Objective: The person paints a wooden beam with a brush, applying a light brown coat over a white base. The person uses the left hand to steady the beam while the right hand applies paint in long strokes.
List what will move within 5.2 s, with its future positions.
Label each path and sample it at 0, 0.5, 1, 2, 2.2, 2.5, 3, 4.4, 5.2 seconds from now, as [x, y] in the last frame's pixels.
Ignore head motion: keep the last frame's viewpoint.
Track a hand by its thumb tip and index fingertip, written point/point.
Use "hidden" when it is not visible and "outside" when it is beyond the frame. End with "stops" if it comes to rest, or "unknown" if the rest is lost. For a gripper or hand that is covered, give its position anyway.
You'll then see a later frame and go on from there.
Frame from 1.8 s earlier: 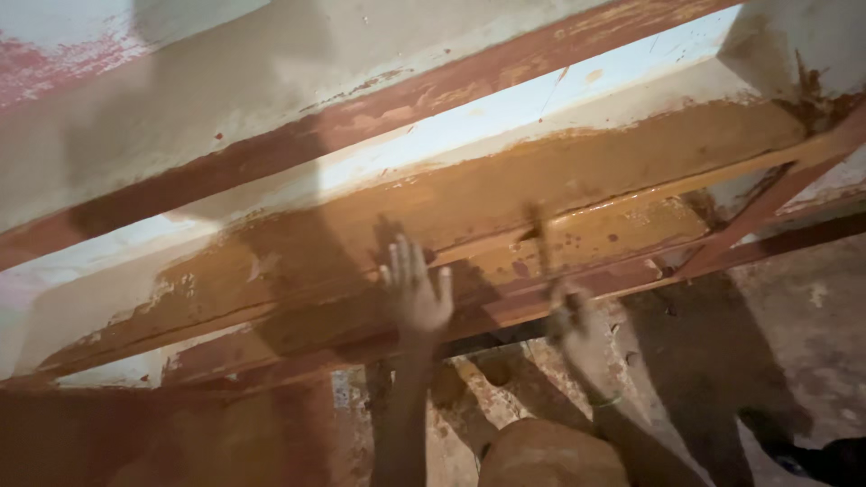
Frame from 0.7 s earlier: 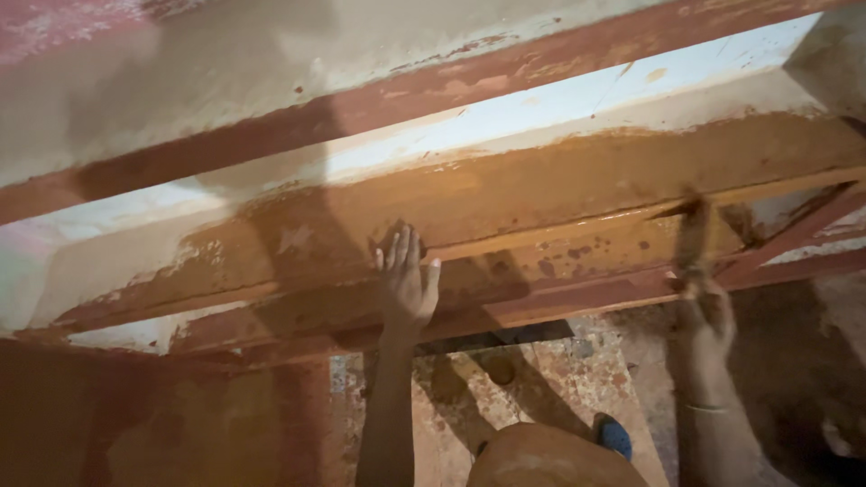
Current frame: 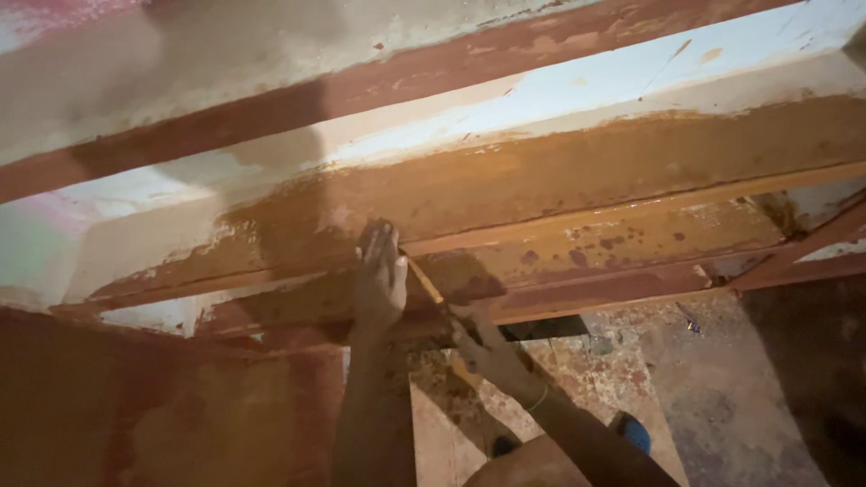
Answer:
paintbrush: [432, 291] [642, 272] [482, 277] [518, 276] [480, 278] [609, 267] [537, 264] [376, 286] [585, 269]
left hand: [400, 258]/[393, 230] [414, 262]/[393, 228] [411, 263]/[394, 234] [420, 261]/[398, 233] [410, 260]/[399, 236] [409, 262]/[394, 238] [408, 264]/[395, 234] [363, 258]/[352, 232] [362, 259]/[352, 232]
right hand: [456, 331]/[448, 308] [630, 314]/[636, 291] [498, 328]/[494, 312] [537, 325]/[533, 309] [511, 329]/[503, 318] [621, 319]/[612, 309] [537, 307]/[537, 296] [384, 329]/[386, 308] [575, 310]/[585, 289]

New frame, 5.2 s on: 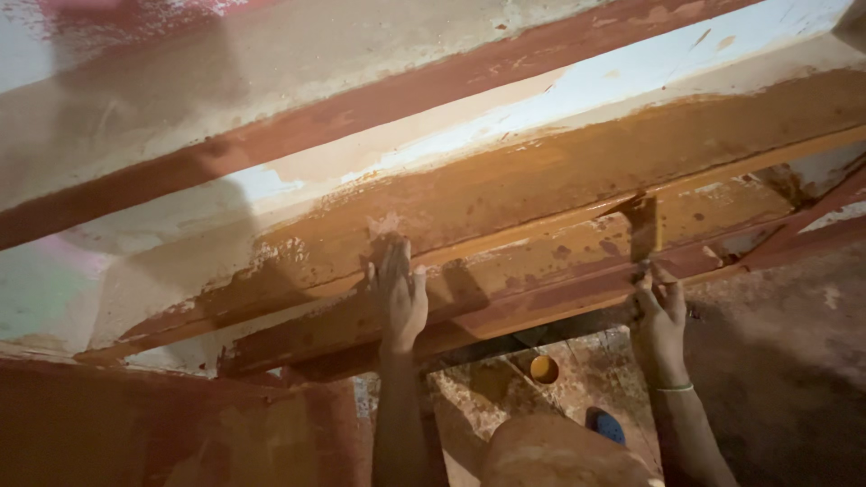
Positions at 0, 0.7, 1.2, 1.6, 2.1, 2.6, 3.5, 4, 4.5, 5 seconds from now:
paintbrush: [645, 245] [439, 305] [611, 248] [668, 231] [476, 292] [698, 223] [613, 248] [728, 213] [564, 268] [703, 221]
right hand: [642, 285]/[649, 264] [462, 340]/[452, 320] [624, 289]/[619, 272] [657, 267]/[660, 252] [501, 332]/[491, 316] [694, 269]/[702, 250] [628, 286]/[622, 274] [718, 252]/[724, 232] [588, 309]/[580, 291] [698, 266]/[704, 250]

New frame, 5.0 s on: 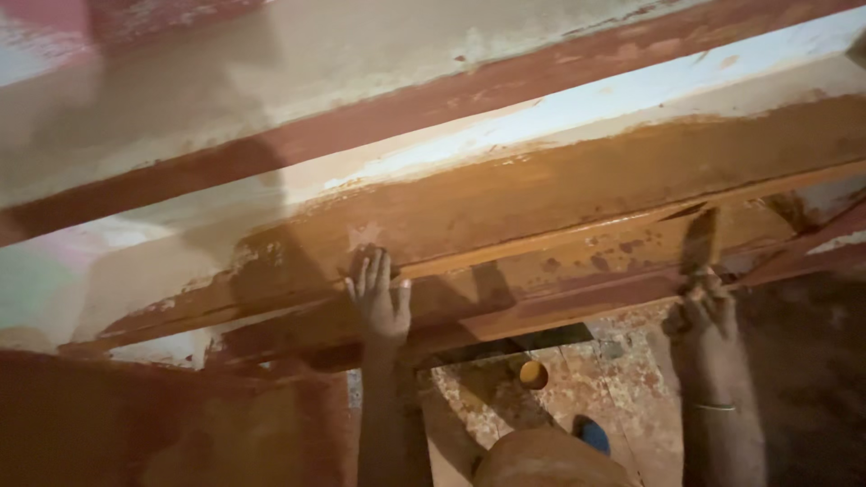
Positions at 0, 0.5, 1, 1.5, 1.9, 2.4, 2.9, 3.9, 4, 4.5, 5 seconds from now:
paintbrush: [698, 250] [443, 304] [639, 277] [400, 315] [522, 275] [603, 260] [528, 279] [585, 261] [529, 275] [387, 327] [557, 282]
left hand: [406, 281]/[384, 253] [406, 284]/[386, 253] [376, 285]/[345, 255] [368, 287]/[346, 255] [368, 284]/[345, 255] [357, 283]/[337, 258] [349, 280]/[335, 260] [353, 280]/[339, 259] [354, 281]/[335, 259] [361, 283]/[347, 255] [371, 287]/[352, 255]
right hand: [689, 297]/[697, 280] [470, 349]/[464, 332] [625, 317]/[641, 294] [421, 364]/[417, 342] [539, 324]/[534, 302] [604, 308]/[604, 290] [559, 329]/[551, 306] [582, 312]/[583, 290] [537, 329]/[536, 310] [415, 365]/[411, 344] [553, 336]/[558, 306]

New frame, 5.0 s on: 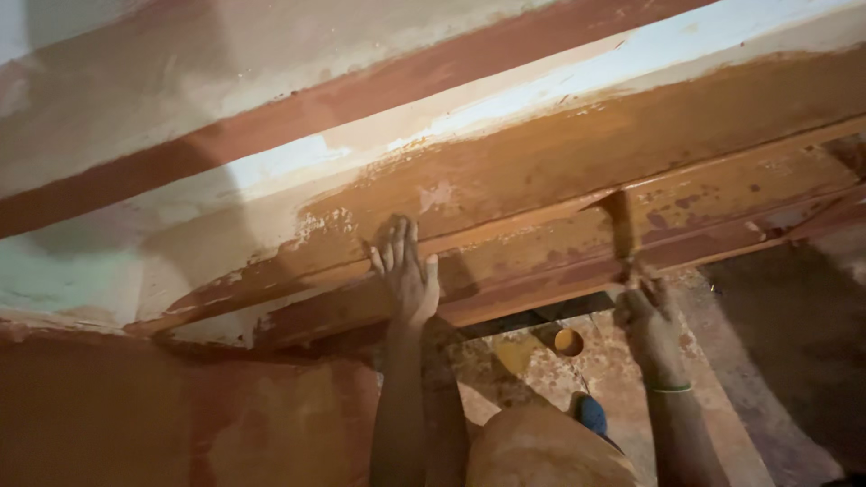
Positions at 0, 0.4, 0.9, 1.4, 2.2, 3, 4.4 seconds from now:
paintbrush: [624, 241] [598, 235] [427, 288] [502, 254] [449, 282] [588, 245] [439, 271]
left hand: [433, 254]/[411, 222] [406, 260]/[376, 229] [369, 265]/[358, 235] [377, 265]/[357, 234] [370, 274]/[353, 236] [371, 278]/[358, 239] [340, 273]/[343, 231]
right hand: [621, 295]/[626, 264] [593, 279]/[598, 256] [448, 330]/[443, 319] [533, 292]/[520, 272] [466, 330]/[461, 312] [583, 293]/[590, 271] [442, 321]/[440, 303]

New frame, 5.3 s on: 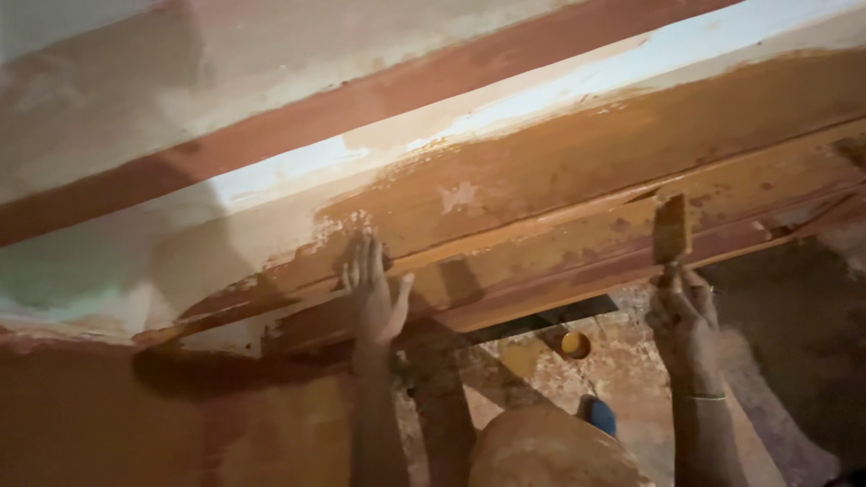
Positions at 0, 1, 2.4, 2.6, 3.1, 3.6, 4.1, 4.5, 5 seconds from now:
paintbrush: [671, 243] [741, 217] [816, 194] [669, 221] [756, 198] [703, 217] [594, 242] [737, 217] [509, 274]
left hand: [409, 275]/[374, 238] [448, 255]/[418, 224] [424, 245]/[410, 229] [419, 244]/[405, 230] [419, 244]/[406, 229] [435, 246]/[417, 225] stops
right hand: [672, 288]/[675, 266] [745, 265]/[749, 239] [803, 235]/[804, 227] [688, 270]/[684, 264] [782, 239]/[772, 222] [703, 250]/[703, 247] [617, 280]/[609, 281] [721, 260]/[729, 246] [538, 309]/[528, 295]

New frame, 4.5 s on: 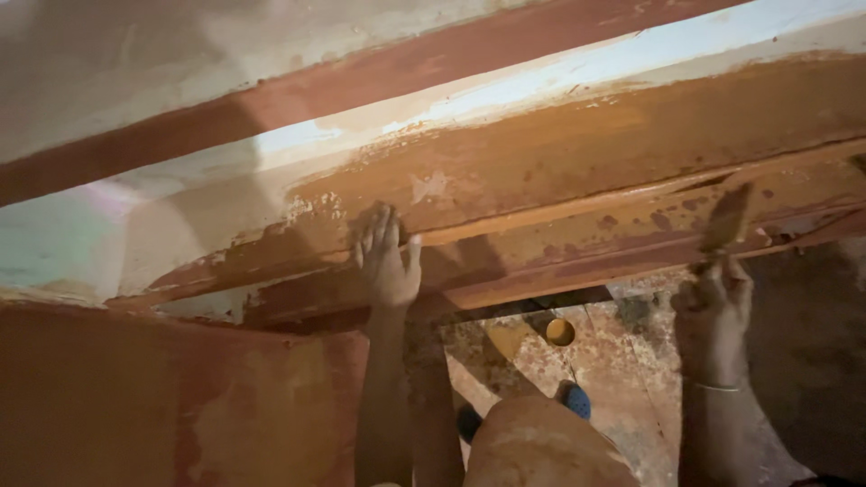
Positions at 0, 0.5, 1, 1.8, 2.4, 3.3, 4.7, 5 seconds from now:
paintbrush: [723, 230] [483, 268] [736, 236] [568, 244] [545, 250] [546, 254] [554, 252] [487, 266]
right hand: [700, 274]/[710, 260] [508, 307]/[500, 291] [712, 277]/[726, 260] [585, 293]/[577, 279] [547, 301]/[543, 269] [569, 298]/[557, 296] [560, 297]/[554, 283] [511, 315]/[502, 306]

